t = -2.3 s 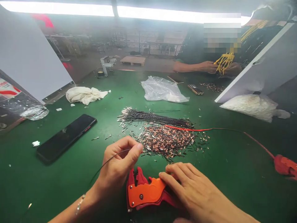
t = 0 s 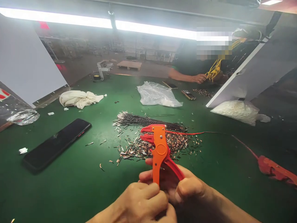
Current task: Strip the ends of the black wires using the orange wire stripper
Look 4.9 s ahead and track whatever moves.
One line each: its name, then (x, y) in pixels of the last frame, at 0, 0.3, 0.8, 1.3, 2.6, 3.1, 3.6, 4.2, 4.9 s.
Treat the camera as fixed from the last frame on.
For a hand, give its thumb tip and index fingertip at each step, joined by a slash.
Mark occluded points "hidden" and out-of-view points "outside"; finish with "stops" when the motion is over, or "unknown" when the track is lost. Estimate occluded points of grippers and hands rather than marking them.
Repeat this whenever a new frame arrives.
orange wire stripper: (161, 151) (169, 146) (170, 169) (180, 156) (170, 168) (175, 169) (177, 161) (174, 162) (175, 168)
thin black wire: hidden hidden (129, 194) (125, 183) (103, 188) (103, 187) (132, 181) (89, 193) (77, 181)
left hand: (165, 203)/(168, 218) (142, 182)/(150, 192) (141, 180)/(152, 180) (132, 172)/(132, 191) (137, 176)/(126, 192) (138, 177)/(125, 191) (142, 174)/(144, 185) (123, 164)/(119, 186) (126, 160)/(117, 177)
right hand: (187, 206)/(151, 165) (189, 203)/(158, 162) (203, 212)/(163, 200) (195, 176)/(165, 175) (189, 185)/(161, 193) (187, 182)/(167, 197) (192, 171)/(171, 194) (189, 186)/(163, 179) (192, 194)/(167, 196)

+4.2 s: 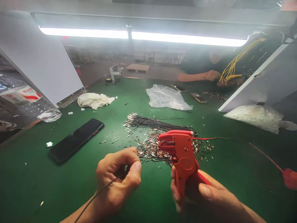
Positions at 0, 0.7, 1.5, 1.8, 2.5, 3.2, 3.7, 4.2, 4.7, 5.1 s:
orange wire stripper: (186, 164) (188, 170) (187, 158) (185, 162) (181, 170) (185, 172) (187, 173) (186, 170) (188, 169) (177, 159)
thin black wire: (109, 183) (99, 172) (121, 154) (118, 154) (129, 160) (133, 156) (134, 154) (135, 153) (133, 157) (114, 158)
left hand: (137, 162)/(134, 181) (140, 158)/(132, 173) (141, 156)/(144, 192) (149, 154)/(154, 146) (147, 150)/(147, 157) (149, 151)/(148, 160) (151, 150)/(148, 157) (151, 151)/(150, 155) (145, 149)/(146, 151) (149, 159)/(156, 159)
right hand: (202, 190)/(174, 181) (205, 198)/(178, 197) (195, 180)/(183, 183) (192, 182)/(182, 186) (194, 192)/(175, 191) (195, 196)/(177, 197) (198, 199)/(180, 202) (197, 195)/(180, 194) (209, 198)/(174, 184) (189, 191)/(165, 172)

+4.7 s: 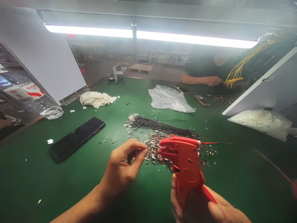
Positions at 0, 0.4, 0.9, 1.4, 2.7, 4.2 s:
orange wire stripper: (189, 175) (178, 163) (173, 168) (173, 169) (175, 172) (189, 170)
thin black wire: (132, 159) (113, 159) (115, 165) (115, 167) (120, 167) (118, 170)
left hand: (145, 151)/(146, 154) (149, 162)/(156, 162) (152, 167)/(158, 170) (155, 172)/(159, 174) (156, 176)/(164, 178) (158, 181)/(166, 173)
right hand: (212, 208)/(174, 189) (190, 199)/(165, 176) (181, 203)/(164, 192) (176, 191)/(164, 191) (174, 190)/(167, 192) (182, 186)/(175, 195)

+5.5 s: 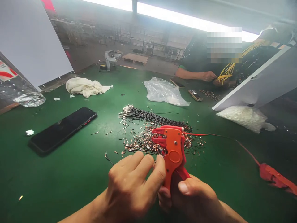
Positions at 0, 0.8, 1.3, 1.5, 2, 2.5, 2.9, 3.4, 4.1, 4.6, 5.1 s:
orange wire stripper: (174, 157) (188, 146) (188, 156) (182, 165) (177, 167) (177, 169) (177, 167) (179, 153) (177, 147) (180, 143) (183, 148)
thin black wire: (111, 163) (125, 176) (115, 158) (114, 158) (115, 162) (116, 164) (116, 163) (119, 161) (161, 167) (126, 146) (115, 153)
left hand: (158, 169)/(163, 160) (160, 181)/(170, 169) (149, 153)/(153, 155) (152, 159)/(157, 157) (158, 174)/(165, 163) (162, 177)/(166, 167) (161, 175)/(164, 168) (161, 171)/(165, 168) (164, 173)/(166, 171) (148, 149)/(152, 147) (146, 148)/(152, 149)
right hand: (182, 187)/(164, 181) (190, 180)/(178, 169) (188, 184)/(171, 165) (181, 194)/(162, 172) (174, 190)/(159, 188) (170, 181)/(166, 191) (172, 180)/(168, 186) (179, 170)/(167, 173) (182, 173)/(163, 166) (180, 165)/(166, 159) (180, 166)/(171, 165)

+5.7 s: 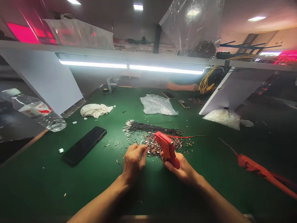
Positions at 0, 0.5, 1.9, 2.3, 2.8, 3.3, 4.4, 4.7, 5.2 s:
thin black wire: (122, 165) (137, 151) (140, 133) (140, 133) (140, 133) (139, 133) (137, 136) (141, 133) (141, 133)
left hand: (145, 149)/(147, 148) (146, 147)/(145, 149) (150, 132)/(148, 135) (151, 133)/(149, 136) (152, 133)/(151, 138) (153, 134)/(150, 140) (154, 135)/(154, 139) (153, 134)/(152, 139) (154, 134)/(149, 143)
right hand: (164, 162)/(164, 163) (166, 159)/(166, 158) (170, 164)/(160, 162) (169, 167)/(160, 165) (169, 166)/(160, 165) (167, 163)/(164, 168) (168, 163)/(163, 168) (168, 163)/(163, 170) (169, 162)/(169, 172)

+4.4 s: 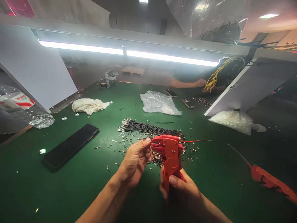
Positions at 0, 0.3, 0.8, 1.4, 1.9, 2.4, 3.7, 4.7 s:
thin black wire: (132, 139) (137, 136) (138, 136) (138, 135) (140, 137) (141, 136) (134, 138) (134, 138)
left hand: (153, 140)/(153, 144) (152, 139)/(151, 144) (154, 138)/(147, 149) (153, 139)/(148, 147) (152, 140)/(146, 148) (155, 138)/(149, 147) (152, 142)/(141, 150) (153, 140)/(145, 149)
right hand: (170, 177)/(162, 181) (169, 178)/(162, 185) (172, 175)/(170, 187) (173, 179)/(164, 186) (172, 178)/(168, 190) (173, 172)/(171, 184) (171, 178)/(162, 189) (172, 177)/(169, 191)

